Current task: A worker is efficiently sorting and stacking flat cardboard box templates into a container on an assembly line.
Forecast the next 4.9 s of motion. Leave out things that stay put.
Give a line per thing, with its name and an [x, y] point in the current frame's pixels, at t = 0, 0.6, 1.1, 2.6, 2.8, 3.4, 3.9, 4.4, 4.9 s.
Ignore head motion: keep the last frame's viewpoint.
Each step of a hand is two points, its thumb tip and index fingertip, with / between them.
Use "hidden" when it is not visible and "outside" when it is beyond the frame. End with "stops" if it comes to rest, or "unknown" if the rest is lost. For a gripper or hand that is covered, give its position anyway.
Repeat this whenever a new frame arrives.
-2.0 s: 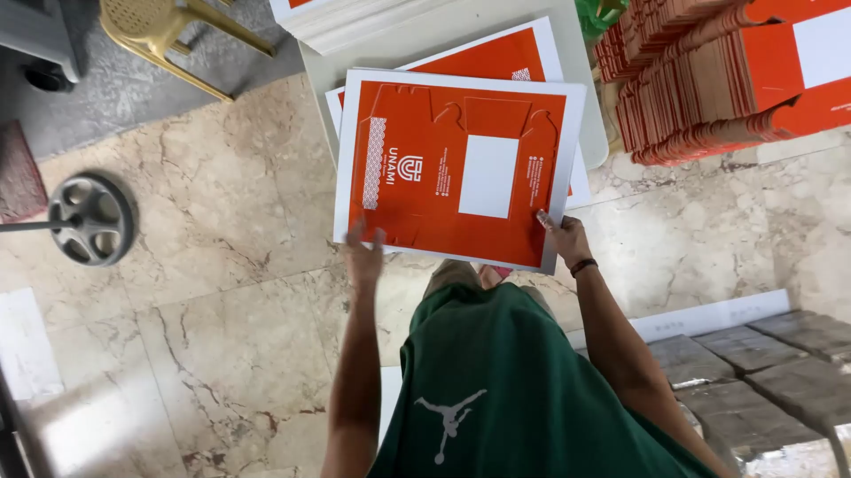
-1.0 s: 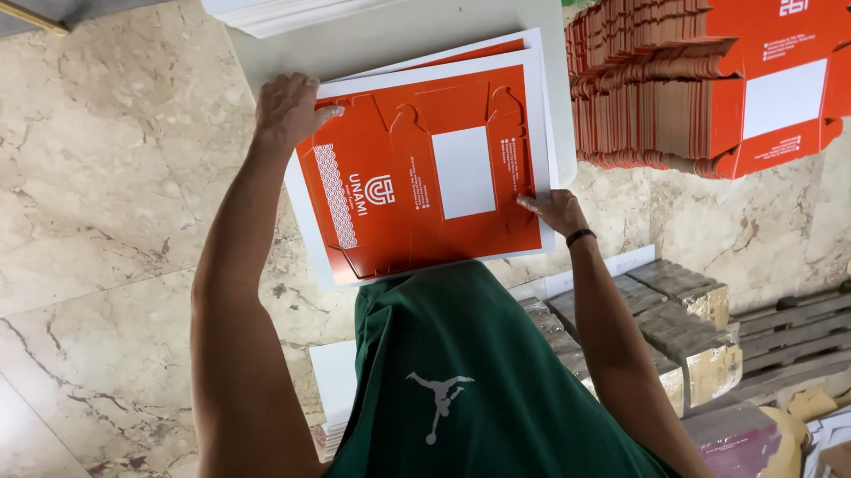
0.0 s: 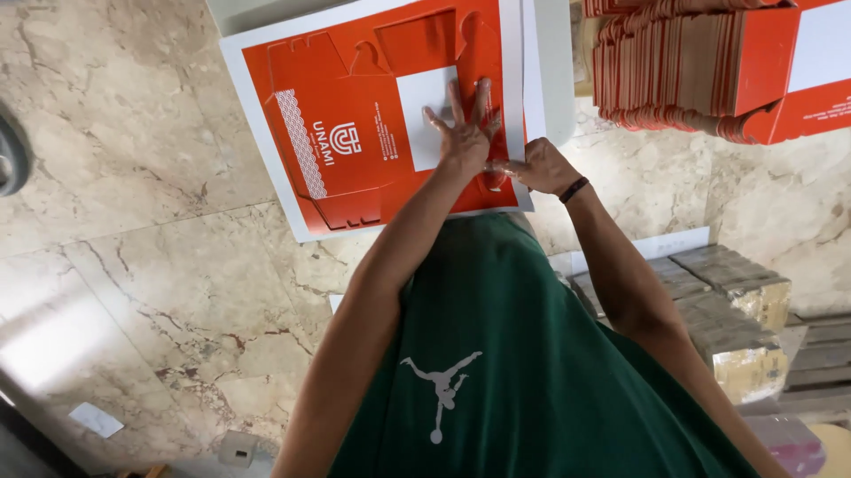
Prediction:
orange die-cut box blanks: [383, 117] [385, 111] [400, 122] [409, 123] [412, 119] [422, 126] [422, 113] [418, 118] [412, 114]
left hand: [479, 162]/[497, 119] [474, 183]/[492, 135] [493, 197]/[517, 140] [444, 182]/[464, 129] [434, 204]/[439, 137] [419, 181]/[442, 132] [417, 177]/[441, 137] [324, 220]/[289, 213] [335, 207]/[289, 204]
right hand: [501, 160]/[521, 180] [505, 182]/[508, 206] [511, 205]/[511, 209] [506, 197]/[486, 212] [442, 197]/[437, 220] [445, 195]/[445, 198] [452, 207]/[452, 198] [543, 163]/[558, 160] [528, 151]/[548, 144]

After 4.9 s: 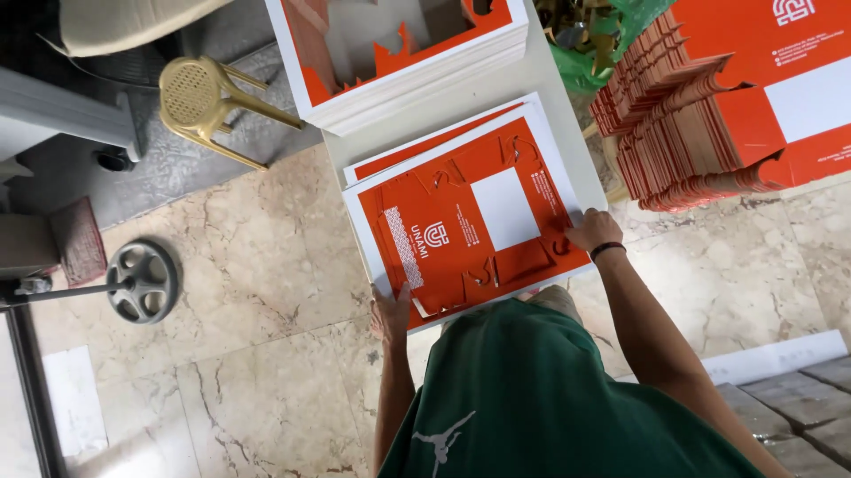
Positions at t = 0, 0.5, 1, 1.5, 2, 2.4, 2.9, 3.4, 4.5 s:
orange die-cut box blanks: [468, 219] [469, 219] [473, 213] [476, 215] [482, 224] [478, 225] [478, 225] [478, 225] [490, 232]
orange and white cardboard offcut frame: hidden hidden hidden hidden hidden [401, 35] outside outside outside
left hand: [406, 283]/[370, 285] [404, 278]/[377, 279] [403, 278]/[380, 273] [388, 277]/[367, 272] [384, 279]/[358, 274] [287, 83]/[252, 80] [312, 48]/[277, 44] [345, 117]/[349, 105] [414, 249]/[396, 234]
right hand: [568, 229]/[587, 224] [554, 199]/[582, 199] [555, 192]/[582, 174] [560, 182]/[585, 165] [569, 182]/[592, 162] outside outside [483, 64]/[479, 39] [575, 193]/[581, 179]

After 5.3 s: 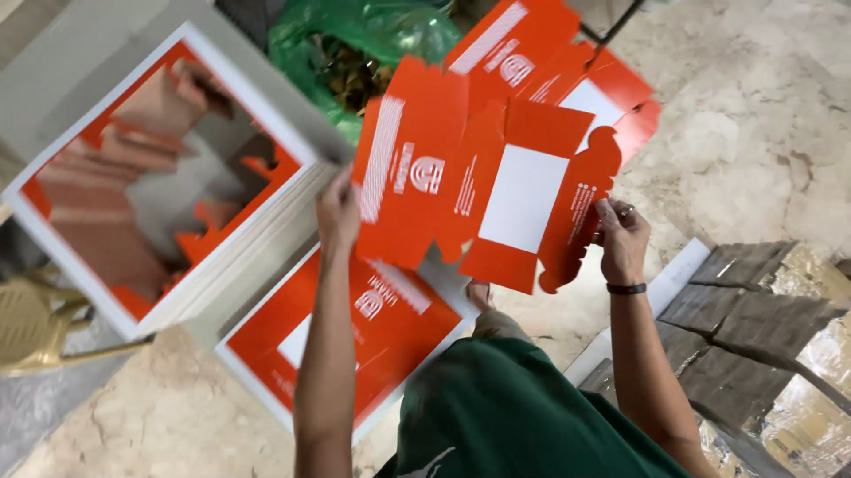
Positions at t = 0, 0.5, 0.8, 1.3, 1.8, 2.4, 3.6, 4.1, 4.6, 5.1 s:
orange die-cut box blanks: [481, 183] [553, 89] [553, 90] [527, 126] stops
orange printed sheets with white border: [348, 332] [348, 332] [348, 332] [348, 332] [352, 309] [359, 307] [339, 317] [353, 303] [349, 310] [322, 324]
left hand: [355, 186]/[350, 167] [471, 46]/[421, 22] [466, 73]/[460, 81] [398, 188]/[375, 173] [284, 331]/[238, 329] [267, 324]/[241, 315] [235, 328]/[228, 322] [235, 326]/[235, 315] [240, 324]/[236, 315] [206, 340]/[206, 330]
right hand: [602, 202]/[600, 204] [629, 145]/[630, 170] [653, 96]/[665, 89] [687, 132]/[700, 130] [460, 295]/[464, 282] [471, 281]/[476, 275] [451, 313]/[462, 305] [540, 368]/[546, 373] outside [288, 467]/[272, 450]

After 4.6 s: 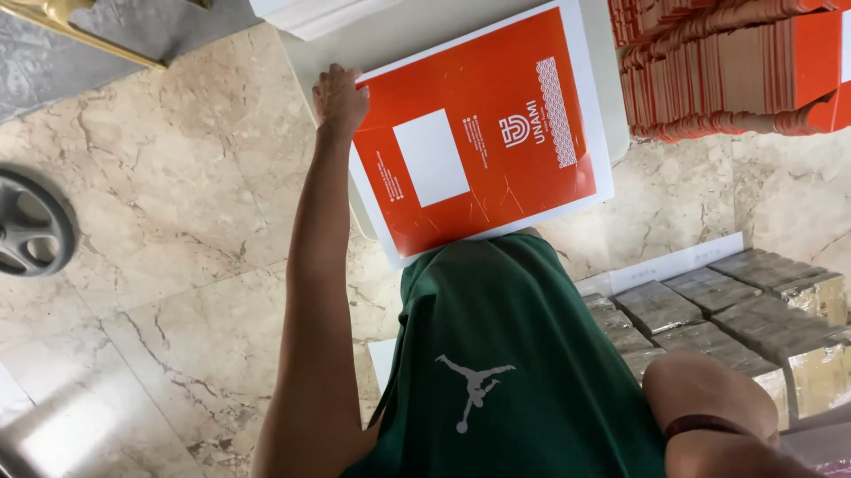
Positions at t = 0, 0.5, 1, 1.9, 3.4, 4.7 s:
orange printed sheets with white border: [476, 135] [463, 134] [465, 131] [474, 132] [465, 154] [465, 165]
left hand: [364, 88]/[359, 75] [344, 83]/[345, 71] [357, 178]/[345, 164] [419, 229]/[403, 220] [560, 177]/[522, 131] [528, 177]/[535, 128]
right hand: [815, 395]/[828, 407] [660, 247]/[591, 224] [594, 187]/[610, 175] [597, 175]/[607, 163] [580, 185]/[583, 195] [531, 86]/[551, 95]

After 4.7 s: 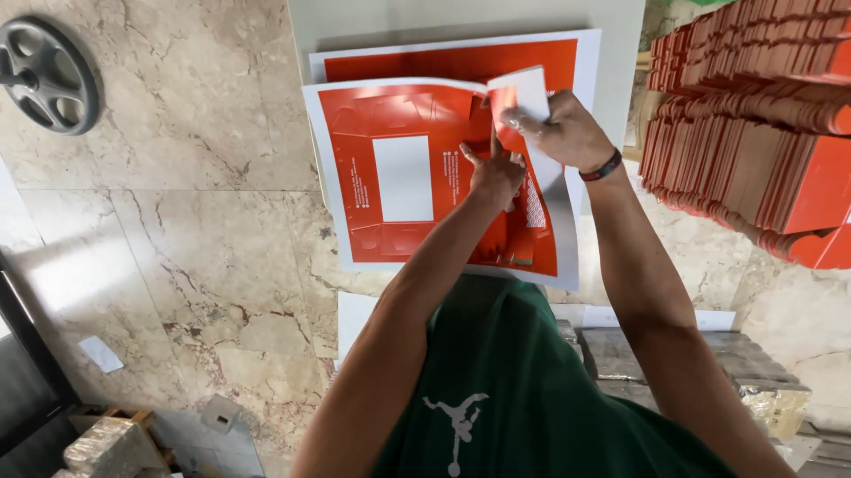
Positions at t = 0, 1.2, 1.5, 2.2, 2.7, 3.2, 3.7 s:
orange printed sheets with white border: [439, 179] [460, 175] [471, 185] [472, 191] [466, 186] [457, 191] [451, 206]
left hand: [498, 211]/[524, 163] [449, 234]/[504, 239] [461, 229]/[510, 234] [469, 226]/[510, 209] [387, 252]/[423, 201] [382, 229]/[427, 199] [380, 231]/[427, 186]
right hand: [523, 124]/[540, 140] [485, 248]/[479, 252] [486, 256]/[479, 277] [487, 261]/[474, 271] [423, 260]/[423, 261] [393, 267]/[397, 256] [362, 280]/[374, 262]

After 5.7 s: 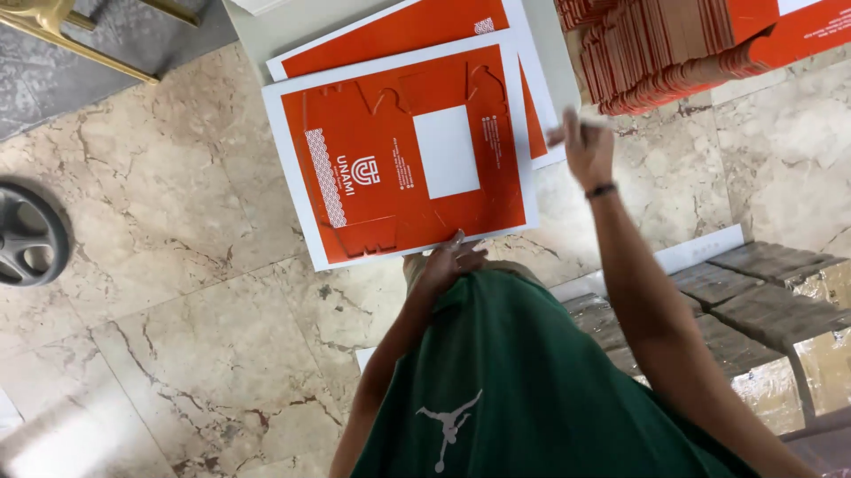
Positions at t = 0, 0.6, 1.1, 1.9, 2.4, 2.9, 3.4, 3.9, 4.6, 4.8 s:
orange printed sheets with white border: [402, 149] [398, 146] [401, 143] [414, 140] [415, 137] [421, 139] [424, 133] [426, 133] [417, 124] [423, 117]
left hand: [460, 234]/[475, 244] [505, 195]/[497, 129] [505, 182]/[502, 121] [326, 222]/[296, 202] [429, 203]/[421, 150] [456, 186]/[468, 134] [432, 192]/[441, 131] [434, 185]/[445, 130] [438, 187]/[446, 133] [405, 164]/[392, 117]
right hand: [569, 107]/[549, 140] [496, 147]/[529, 165] [501, 146]/[535, 155] [499, 188]/[500, 193] [464, 194]/[454, 204] [467, 188]/[458, 201] [453, 194]/[447, 211] [455, 190]/[455, 201] [453, 193]/[447, 227] [527, 188]/[524, 207]

